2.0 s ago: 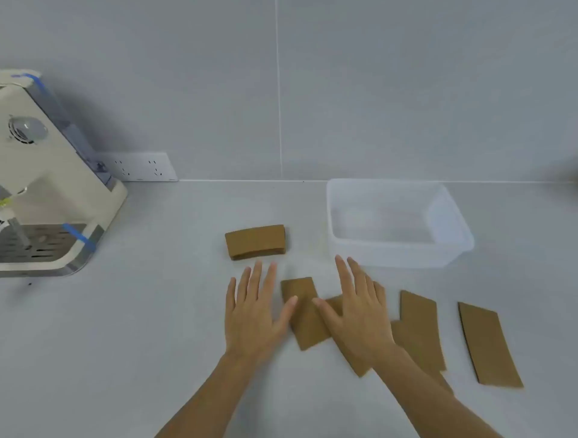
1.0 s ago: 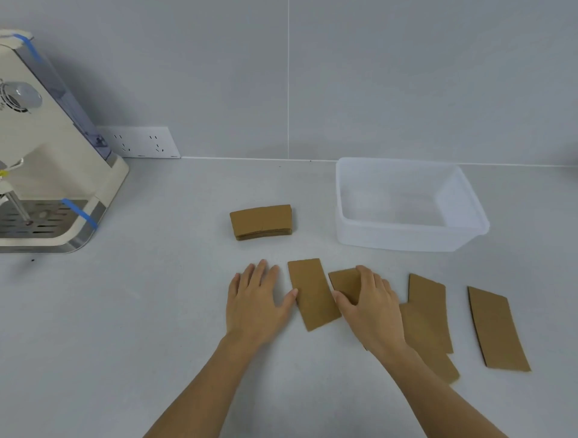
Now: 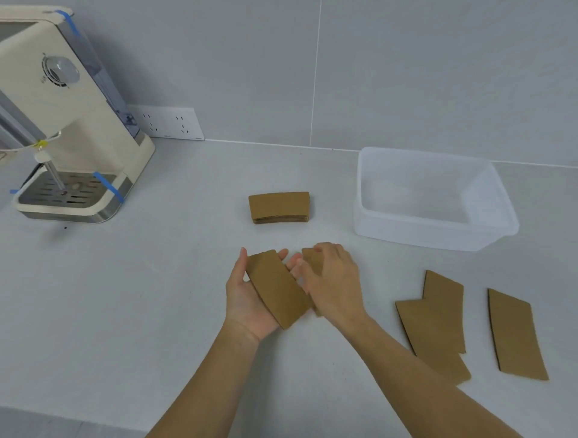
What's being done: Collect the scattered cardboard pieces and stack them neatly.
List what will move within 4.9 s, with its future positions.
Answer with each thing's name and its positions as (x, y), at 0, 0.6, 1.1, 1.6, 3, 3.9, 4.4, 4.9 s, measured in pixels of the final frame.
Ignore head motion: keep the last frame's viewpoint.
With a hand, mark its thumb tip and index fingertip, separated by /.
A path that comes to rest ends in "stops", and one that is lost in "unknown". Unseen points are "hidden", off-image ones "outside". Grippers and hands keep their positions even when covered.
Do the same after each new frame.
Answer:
brown cardboard sleeve: (278, 288) (261, 286) (270, 283) hidden hidden hidden hidden hidden
brown cardboard sleeve: (314, 275) (322, 279) (287, 263) (298, 285) hidden hidden hidden hidden
brown cardboard sleeve: (432, 342) (432, 342) (432, 342) (432, 342) (422, 296) (391, 318) (380, 307) (382, 294)
brown cardboard sleeve: (445, 307) (445, 307) (445, 307) (445, 307) (445, 307) (434, 310) (432, 303) (407, 266)
left hand: (249, 245)/(292, 249) (234, 249)/(269, 250) (255, 240)/(295, 248) (294, 246)/(322, 257) (381, 262)/(421, 282) (386, 272)/(401, 285) (375, 264)/(387, 275) (367, 243)/(401, 264)
right hand: (301, 255)/(312, 245) (318, 290)/(326, 271) (288, 276)/(294, 256) (292, 299)/(297, 275) (404, 288)/(421, 274) (426, 293)/(460, 285) (431, 318)/(436, 304) (408, 284)/(411, 267)

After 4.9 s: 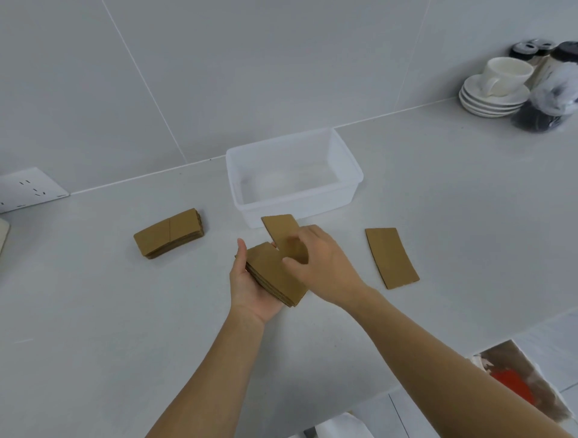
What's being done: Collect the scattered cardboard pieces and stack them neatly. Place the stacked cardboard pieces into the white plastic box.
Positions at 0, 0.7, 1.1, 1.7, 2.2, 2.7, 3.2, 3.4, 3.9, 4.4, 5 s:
brown cardboard sleeve: (287, 240) (297, 271) (314, 272) (297, 267) hidden hidden hidden hidden hidden hidden hidden
brown cardboard sleeve: (391, 257) (391, 257) (385, 249) (346, 248) (248, 258) (206, 285) (177, 313) (154, 318) (126, 270) (159, 261) (165, 220)
left hand: (246, 235)/(287, 240) (292, 240)/(306, 246) (311, 236)/(320, 244) (288, 232)/(300, 239) (218, 235)/(252, 237) (209, 269)/(213, 255) (183, 313)/(198, 285) (162, 304)/(177, 283) (49, 294)/(106, 270) (134, 280)/(139, 268) (137, 228)/(134, 226)
right hand: (286, 256)/(288, 240) (295, 281)/(297, 264) (370, 249)/(401, 224) (341, 257)/(353, 258) (243, 273)/(250, 247) (206, 288)/(209, 274) (165, 279)/(153, 262) (147, 290)/(135, 278) (146, 244)/(139, 231) (173, 242)/(181, 231) (181, 205)/(192, 203)

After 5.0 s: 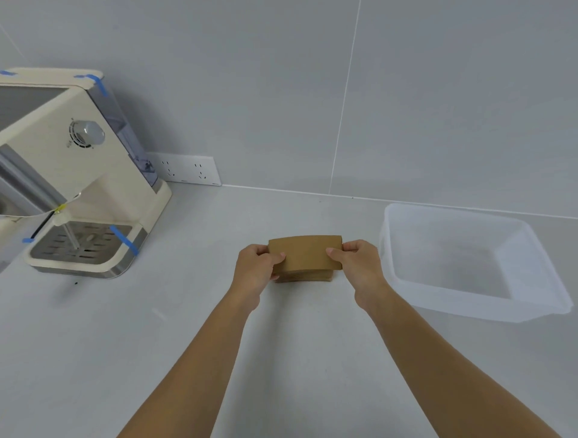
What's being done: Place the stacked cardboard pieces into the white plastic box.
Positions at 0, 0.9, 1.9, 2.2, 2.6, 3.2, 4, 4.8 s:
stack of brown cardboard sleeves: (304, 275) (303, 262) (305, 274) (304, 275) (306, 266) (306, 276) (311, 280) (317, 285)
left hand: (282, 252)/(278, 249) (286, 249)/(272, 258) (298, 272)/(286, 253) (271, 257)/(289, 258) (274, 248)/(286, 245) (276, 256)/(289, 261) (284, 252)/(292, 271) (311, 292)/(296, 265)
right hand: (330, 246)/(336, 246) (314, 247)/(330, 255) (314, 273)/(319, 253) (328, 251)/(320, 266) (330, 241)/(325, 254) (329, 255)/(323, 261) (338, 256)/(342, 270) (344, 241)/(338, 258)

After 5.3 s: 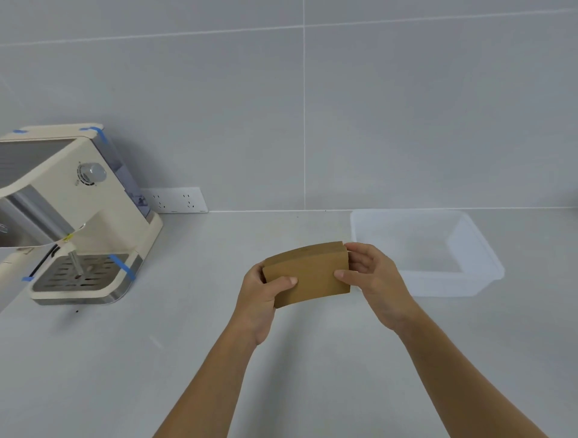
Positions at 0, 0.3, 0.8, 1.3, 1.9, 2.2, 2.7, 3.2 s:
stack of brown cardboard sleeves: (306, 274) (342, 259) (413, 235) (410, 233) (398, 239) (397, 242) (399, 241) (401, 240)
left hand: (298, 282)/(290, 261) (333, 268)/(321, 244) (405, 232)/(382, 222) (404, 227)/(388, 228) (391, 233)/(374, 234) (390, 235)/(369, 237) (389, 234)/(369, 234) (394, 229)/(374, 233)
right hand: (333, 275)/(339, 246) (368, 262)/(381, 237) (439, 237)/(439, 224) (433, 235)/(428, 233) (414, 238)/(419, 237) (413, 241)/(417, 240) (413, 239)/(417, 240) (417, 232)/(419, 236)

